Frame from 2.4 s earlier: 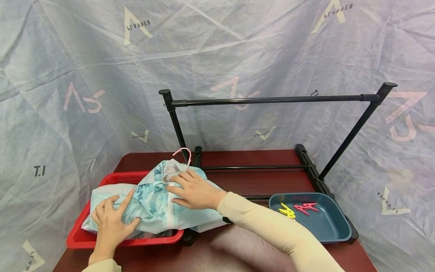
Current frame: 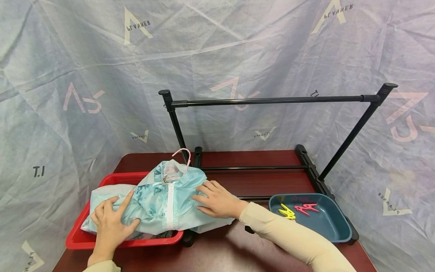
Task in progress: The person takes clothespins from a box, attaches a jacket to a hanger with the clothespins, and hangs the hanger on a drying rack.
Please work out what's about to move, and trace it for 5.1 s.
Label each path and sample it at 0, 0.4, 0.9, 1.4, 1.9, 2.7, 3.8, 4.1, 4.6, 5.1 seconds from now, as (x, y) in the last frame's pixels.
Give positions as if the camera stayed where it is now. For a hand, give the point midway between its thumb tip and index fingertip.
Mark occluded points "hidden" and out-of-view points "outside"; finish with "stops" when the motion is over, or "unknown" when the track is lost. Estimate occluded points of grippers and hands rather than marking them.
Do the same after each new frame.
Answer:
right hand: (195, 204) (200, 204) (206, 206) (212, 207) (218, 205) (228, 204) (242, 204) (244, 203) (248, 203) (253, 203)

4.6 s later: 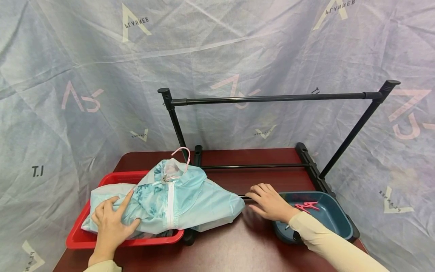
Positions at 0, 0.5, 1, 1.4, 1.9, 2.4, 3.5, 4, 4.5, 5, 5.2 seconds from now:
right hand: (249, 202) (254, 202) (258, 202) (263, 202) (268, 202) (275, 203) (283, 203) (288, 204) (293, 207) (298, 208) (300, 208)

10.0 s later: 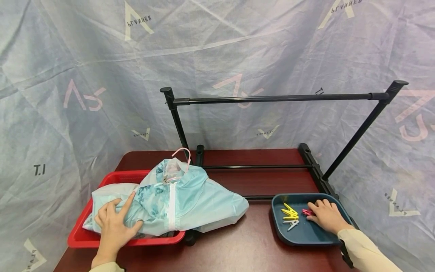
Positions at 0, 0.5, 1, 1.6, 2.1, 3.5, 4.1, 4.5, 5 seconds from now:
pink clothespin: (308, 212) (308, 210) (308, 210) (307, 209) (307, 208) (305, 202) (305, 199) (304, 198) (302, 197)
right hand: (309, 216) (309, 214) (309, 214) (309, 213) (309, 213) (308, 205) (308, 202) (306, 201) (305, 199)

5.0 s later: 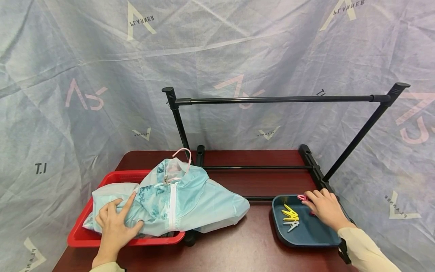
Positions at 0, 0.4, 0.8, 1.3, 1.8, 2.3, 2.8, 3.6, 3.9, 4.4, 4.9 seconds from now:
pink clothespin: (302, 198) (301, 196) (300, 196) (298, 195) (294, 195) (293, 194) (290, 194) (287, 194) (285, 194) (283, 195) (279, 195)
right hand: (306, 201) (304, 200) (302, 199) (300, 199) (297, 199) (295, 199) (293, 198) (289, 199) (287, 198) (285, 199) (282, 198)

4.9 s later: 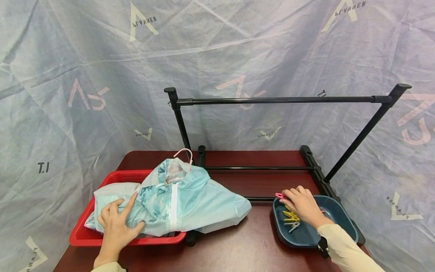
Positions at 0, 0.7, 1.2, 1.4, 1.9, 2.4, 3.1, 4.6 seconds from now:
pink clothespin: (280, 196) (276, 196) (274, 196) (272, 197) (270, 196) (269, 195) (264, 195) (253, 195)
right hand: (283, 199) (278, 199) (275, 199) (274, 199) (272, 199) (271, 198) (266, 198) (255, 197)

